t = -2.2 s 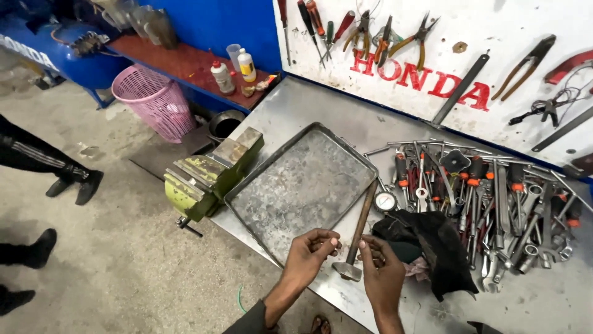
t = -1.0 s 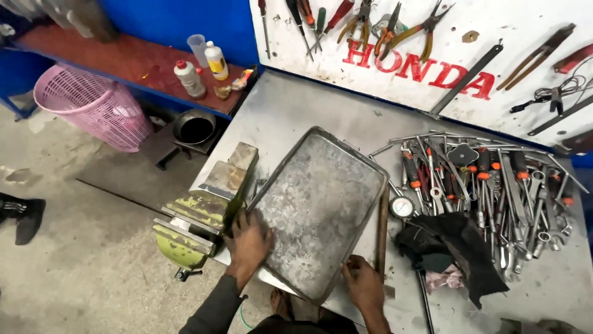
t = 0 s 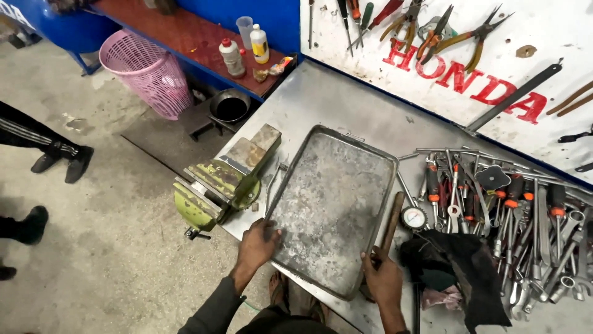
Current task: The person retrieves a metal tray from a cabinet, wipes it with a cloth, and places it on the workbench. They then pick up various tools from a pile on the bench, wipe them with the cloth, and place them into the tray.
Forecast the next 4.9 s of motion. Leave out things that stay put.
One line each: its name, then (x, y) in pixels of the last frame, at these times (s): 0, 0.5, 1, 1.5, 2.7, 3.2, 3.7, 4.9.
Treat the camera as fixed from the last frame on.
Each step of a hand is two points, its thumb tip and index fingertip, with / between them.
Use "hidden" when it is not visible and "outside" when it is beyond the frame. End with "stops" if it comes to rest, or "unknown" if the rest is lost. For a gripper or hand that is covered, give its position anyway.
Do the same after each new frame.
dark cloth: (459, 271) (459, 271) (459, 271) (459, 271) (399, 254) (398, 265) (422, 272) (421, 306)
flat double ring spanner: (454, 220) (454, 220) (454, 220) (454, 220) (454, 220) (457, 243) (450, 291) (359, 185)
left hand: (279, 232)/(274, 225) (281, 236)/(279, 229) (284, 235)/(279, 228) (289, 228)/(282, 218) (434, 243)/(417, 230) (454, 258)/(419, 246) (452, 244)/(432, 242) (360, 195)/(354, 186)
right hand: (363, 253)/(372, 249) (364, 253)/(372, 249) (365, 253)/(372, 249) (373, 248)/(379, 243) (470, 310)/(471, 301) (460, 268)/(466, 271) (461, 296)/(457, 297) (452, 254)/(455, 253)

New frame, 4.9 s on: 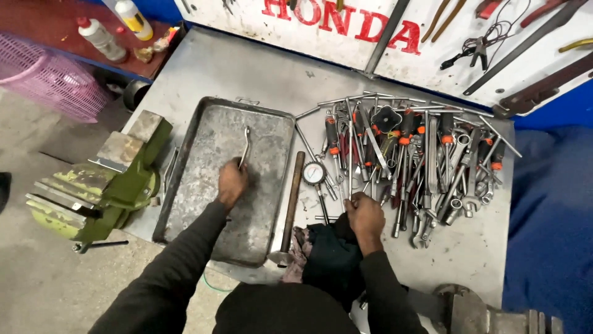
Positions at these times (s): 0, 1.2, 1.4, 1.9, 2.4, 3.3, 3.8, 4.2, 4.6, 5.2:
dark cloth: (332, 263) (332, 263) (332, 263) (332, 263) (332, 263) (332, 263) (327, 248) (350, 220) (296, 220) (264, 215)
pink rag: (297, 254) (297, 254) (297, 254) (297, 254) (297, 254) (297, 254) (297, 254) (324, 218) (269, 210) (239, 196)
T-handle socket wrench: (350, 153) (250, 147) (232, 143) (230, 153) stops
left hand: (246, 163)/(242, 155) (243, 169)/(241, 163) (242, 163)/(240, 150) (310, 165)/(310, 172) (240, 162)/(242, 152) (402, 178)/(401, 173) (322, 220)/(320, 215) (321, 217)/(322, 197) (279, 205)/(283, 199) (239, 196)/(246, 187)
right hand: (349, 202)/(354, 200) (329, 190)/(326, 184) (335, 196)/(332, 190) (339, 175)/(336, 177) (324, 195)/(323, 188) (424, 172)/(426, 185) (320, 272)/(334, 233) (354, 228)/(359, 207) (301, 270)/(292, 225) (259, 266)/(259, 244)

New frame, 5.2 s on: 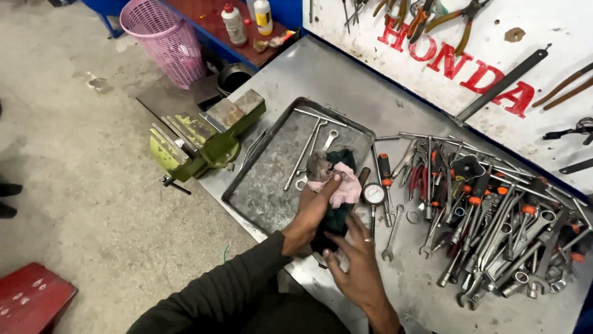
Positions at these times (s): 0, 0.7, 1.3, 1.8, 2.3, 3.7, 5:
dark cloth: (335, 209) (355, 250) (394, 256) (397, 256) (397, 255) (393, 254) (391, 253)
pink rag: (334, 180) (374, 213) (424, 215) stops
long T-handle socket wrench: hidden hidden (499, 216) (499, 216) (499, 216) (504, 211) (488, 178)
left hand: (341, 179)/(339, 176) (373, 223)/(354, 225) (417, 221)/(411, 217) (417, 227)/(414, 225) (418, 226)/(413, 227) (401, 220)/(397, 223) (389, 223)/(388, 226)
right hand: (326, 249)/(330, 230) (366, 240)/(379, 227) (483, 248)/(488, 245) (471, 217)/(480, 226) (471, 212)/(470, 225) (473, 212)/(498, 217) (496, 205)/(481, 204)

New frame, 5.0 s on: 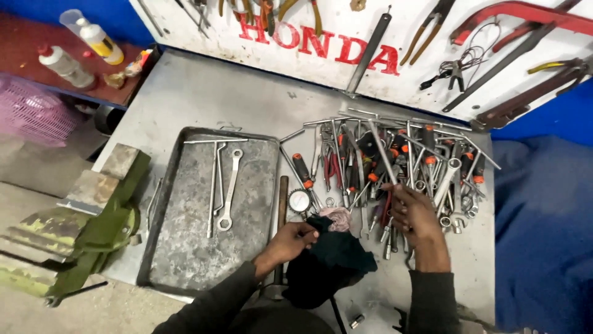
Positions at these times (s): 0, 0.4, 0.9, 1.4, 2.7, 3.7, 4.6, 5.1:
dark cloth: (329, 263) (335, 256) (320, 269) (332, 278) (318, 264) stops
long T-handle socket wrench: (383, 156) (250, 188) (231, 192) stops
short black and orange screwdriver: hidden hidden hidden (356, 182) (319, 176) (323, 195) (302, 208) (230, 191)
black and orange screwdriver: (378, 169) (378, 169) (378, 169) (378, 169) (378, 169) (338, 193) (315, 210) (248, 194)
large black and orange screwdriver: hidden hidden (399, 146) (399, 146) (399, 146) (399, 146) (326, 197) (243, 177)
left hand: (316, 234)/(317, 235) (291, 261)/(293, 261) (318, 236)/(317, 235) (332, 266)/(343, 245) (326, 175)/(321, 173) (334, 184)/(334, 183) (324, 206)/(320, 192) (257, 194)/(246, 191)
right hand: (395, 188)/(384, 188) (260, 212)/(252, 216) (345, 222)/(343, 216) (387, 227)/(389, 224) (357, 203)/(358, 205) (336, 233)/(331, 234) (313, 263)/(312, 280) (257, 207)/(260, 211)

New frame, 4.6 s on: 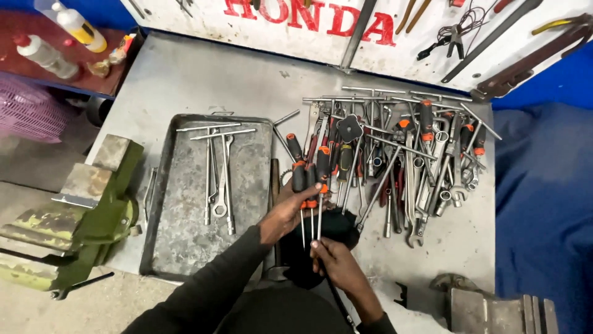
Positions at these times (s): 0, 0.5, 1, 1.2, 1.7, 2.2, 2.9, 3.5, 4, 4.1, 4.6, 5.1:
short black and orange screwdriver: (299, 186) (226, 173) (189, 177) (179, 173) (177, 184) stops
black and orange screwdriver: (311, 187) (245, 175) (203, 167) (191, 167) (187, 169) stops
black and orange screwdriver: (296, 150) (296, 150) (296, 150) (295, 150) (282, 124) (199, 171) stops
large black and orange screwdriver: (322, 173) (238, 158) (249, 192) (261, 174) (290, 131) (275, 167) (367, 176) (364, 155) (366, 149) (368, 150) (382, 186) (292, 192)
red and black pliers: hidden hidden hidden hidden hidden hidden hidden hidden (360, 145) (357, 145) (364, 170) (269, 182)
small red screwdriver: hidden hidden hidden hidden hidden hidden hidden hidden hidden hidden (331, 147) (251, 167)
left hand: (320, 183)/(317, 169) (253, 175)/(242, 173) (206, 180)/(191, 174) (199, 176)/(178, 163) (253, 149)/(257, 146) (236, 161)/(231, 154) (338, 132)/(330, 130) (330, 131)/(322, 134) (352, 141)/(329, 141) (351, 150)/(331, 145) (339, 149)/(333, 152) (259, 174)/(255, 172)
right hand: (312, 239)/(312, 256) (253, 187)/(257, 192) (242, 171)/(245, 172) (282, 160)/(295, 154) (271, 136)/(283, 137) (258, 169)/(265, 169) (354, 173)/(363, 177) (360, 159)/(371, 151) (353, 146)/(353, 152) (351, 150)/(352, 160) (362, 174)/(364, 188) (270, 190)/(278, 201)

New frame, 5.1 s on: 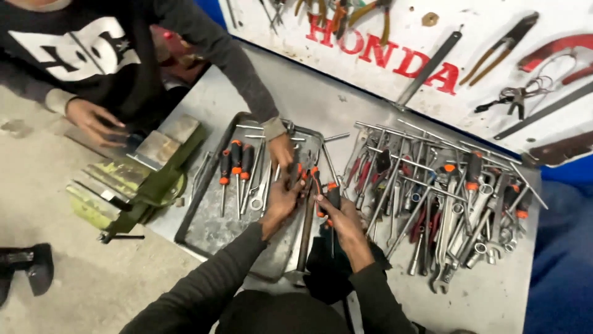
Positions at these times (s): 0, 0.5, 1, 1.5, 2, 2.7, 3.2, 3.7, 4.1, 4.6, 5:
large black and orange screwdriver: (333, 204) (316, 199) (337, 206) (371, 212) (373, 225) (373, 229) (317, 189) (319, 190) (345, 207) (372, 181) (355, 166)
red and black pliers: (317, 188) (305, 190) (326, 199) (363, 202) (376, 210) (380, 215) (309, 184) (284, 171) stops
small red screwdriver: (298, 173) (298, 178) (322, 187) (351, 186) (346, 186) (345, 187) (289, 171) (274, 158) stops
left hand: (305, 181)/(300, 179) (302, 187)/(296, 182) (320, 195)/(317, 187) (349, 199)/(350, 194) (340, 191)/(339, 186) (336, 194)/(337, 190) (289, 176)/(287, 174) (280, 172)/(283, 166) (323, 170)/(320, 162) (323, 220)/(329, 231) (311, 223)/(323, 227)
right hand: (316, 196)/(319, 209) (300, 198)/(303, 206) (324, 195)/(324, 205) (350, 195)/(355, 202) (372, 202)/(368, 205) (383, 213)/(365, 201) (298, 185)/(303, 187) (309, 178)/(308, 186) (345, 191)/(339, 196) (360, 177)/(366, 183) (344, 172)/(357, 176)

